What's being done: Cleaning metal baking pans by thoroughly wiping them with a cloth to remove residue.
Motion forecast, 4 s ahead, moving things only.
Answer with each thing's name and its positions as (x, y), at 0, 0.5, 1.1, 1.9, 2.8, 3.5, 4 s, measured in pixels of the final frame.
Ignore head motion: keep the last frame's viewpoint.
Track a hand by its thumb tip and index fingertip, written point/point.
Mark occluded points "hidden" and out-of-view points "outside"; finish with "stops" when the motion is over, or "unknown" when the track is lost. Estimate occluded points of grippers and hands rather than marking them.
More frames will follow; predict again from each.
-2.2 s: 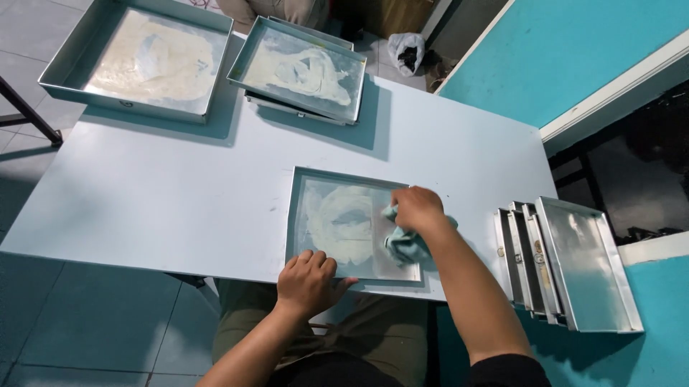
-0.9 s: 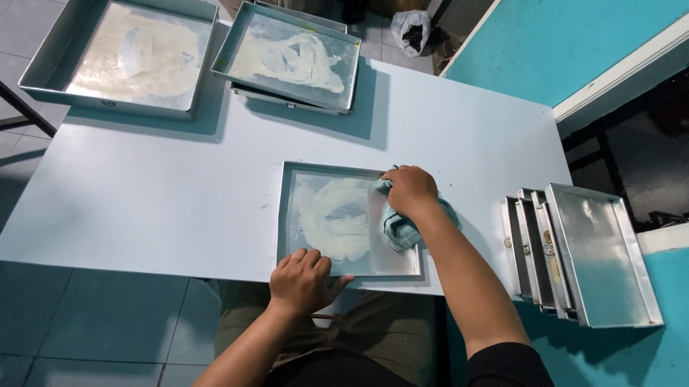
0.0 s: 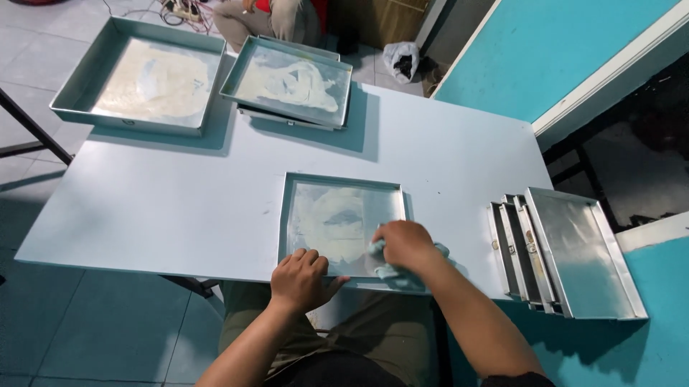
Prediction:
light teal cloth: (401, 269) (387, 230) (392, 279) (387, 231) (388, 280) (388, 231) (390, 273)
right hand: (390, 247)/(377, 243) (384, 194)/(372, 188) (387, 268)/(372, 266) (384, 197)/(373, 192) (386, 270)/(371, 273) (389, 195)/(371, 192) (387, 266)/(370, 272)

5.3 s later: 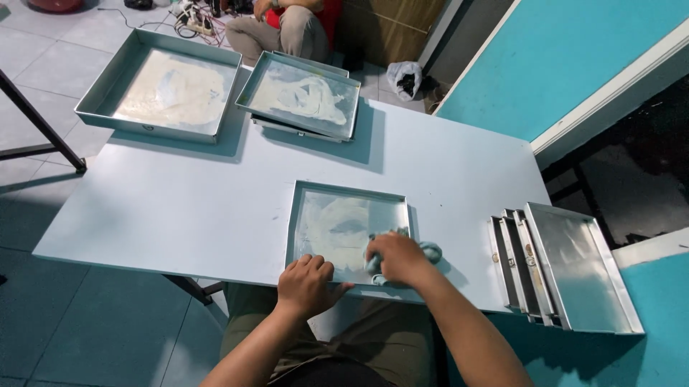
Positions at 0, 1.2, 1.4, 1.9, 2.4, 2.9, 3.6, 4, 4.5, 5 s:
light teal cloth: (394, 269) (386, 243) (384, 241) (387, 264) (391, 271) (386, 242) (390, 283) (390, 245) (388, 257) (396, 289)
right hand: (388, 259)/(369, 264) (379, 210)/(370, 203) (373, 209)/(363, 203) (380, 246)/(366, 243) (385, 247)/(371, 243) (386, 212)/(374, 207) (387, 270)/(372, 266) (392, 213)/(384, 204) (382, 233)/(373, 229) (392, 272)/(385, 267)

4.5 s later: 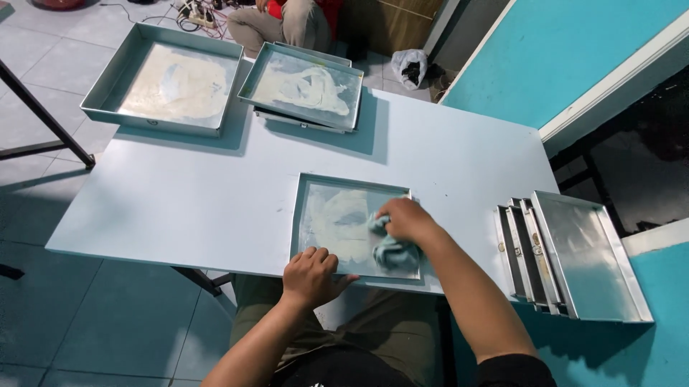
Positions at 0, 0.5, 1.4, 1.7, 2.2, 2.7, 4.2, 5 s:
light teal cloth: (394, 247) (402, 279) (397, 249) (398, 272) (405, 250) (401, 230) (399, 242) (389, 248)
right hand: (387, 223)/(378, 220) (398, 262)/(391, 257) (389, 223)/(379, 215) (398, 268)/(389, 261) (403, 214)/(396, 216) (387, 200)/(376, 196) (386, 222)/(373, 217) (376, 219)/(364, 214)

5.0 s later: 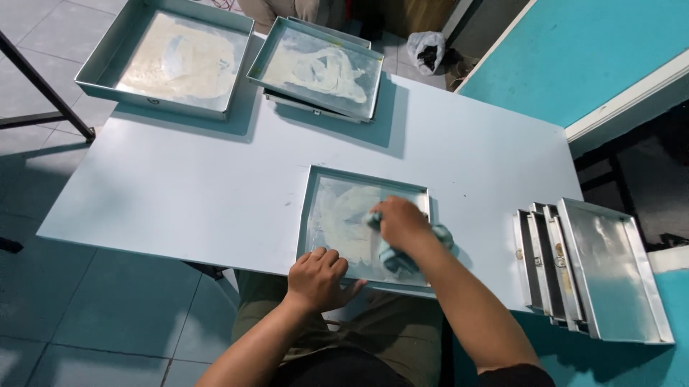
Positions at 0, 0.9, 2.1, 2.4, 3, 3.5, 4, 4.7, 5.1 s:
light teal cloth: (401, 253) (396, 279) (400, 280) (401, 285) (399, 241) (415, 283) (420, 236) (398, 214) (392, 209)
right hand: (388, 222)/(375, 214) (386, 273)/(371, 273) (394, 267)/(380, 262) (393, 271)/(381, 267) (398, 210)/(389, 198) (412, 269)/(395, 254) (443, 235)/(431, 215) (404, 220)/(398, 207) (400, 212)/(399, 201)

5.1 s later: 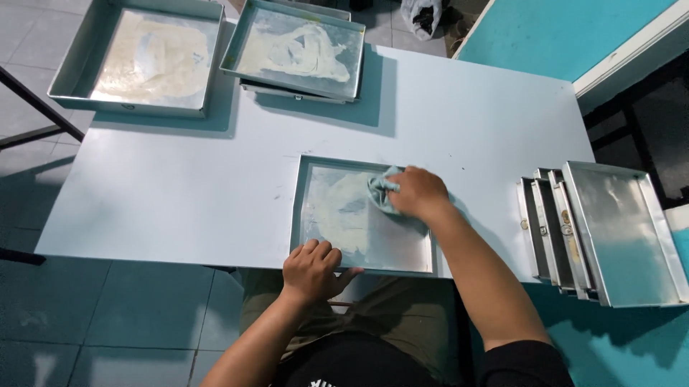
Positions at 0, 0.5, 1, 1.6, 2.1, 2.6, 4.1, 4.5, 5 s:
light teal cloth: (384, 191) (397, 250) (399, 186) (383, 251) (377, 192) (374, 199) (375, 209) (377, 216) (383, 180)
right hand: (392, 194)/(391, 182) (409, 254)/(412, 255) (411, 186)/(413, 184) (389, 260)/(388, 248) (382, 192)/(387, 189) (379, 202)/(381, 190) (382, 227)/(373, 213) (394, 234)/(376, 222) (389, 190)/(375, 182)

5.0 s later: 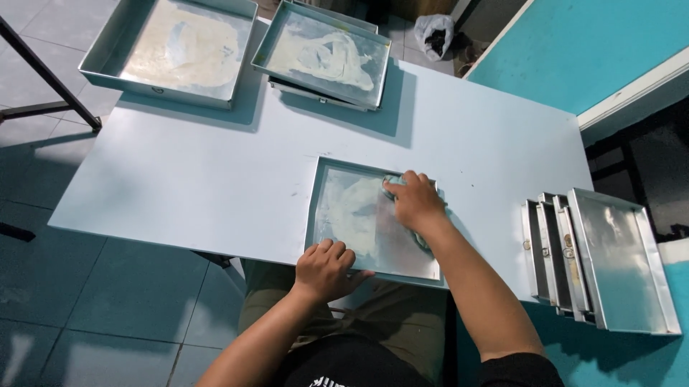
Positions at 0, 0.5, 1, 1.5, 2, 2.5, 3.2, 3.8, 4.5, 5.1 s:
light teal cloth: (396, 188) (394, 267) (395, 197) (424, 203) (423, 253) (408, 225) (381, 264) (412, 229) (380, 265) (473, 254)
right hand: (401, 199)/(388, 189) (407, 278)/(394, 272) (402, 199)/(389, 192) (392, 207)/(380, 204) (389, 263)/(376, 270) (398, 192)/(382, 189) (385, 268)/(374, 266) (394, 195)/(387, 190) (380, 269)/(373, 266) (425, 271)/(421, 274)

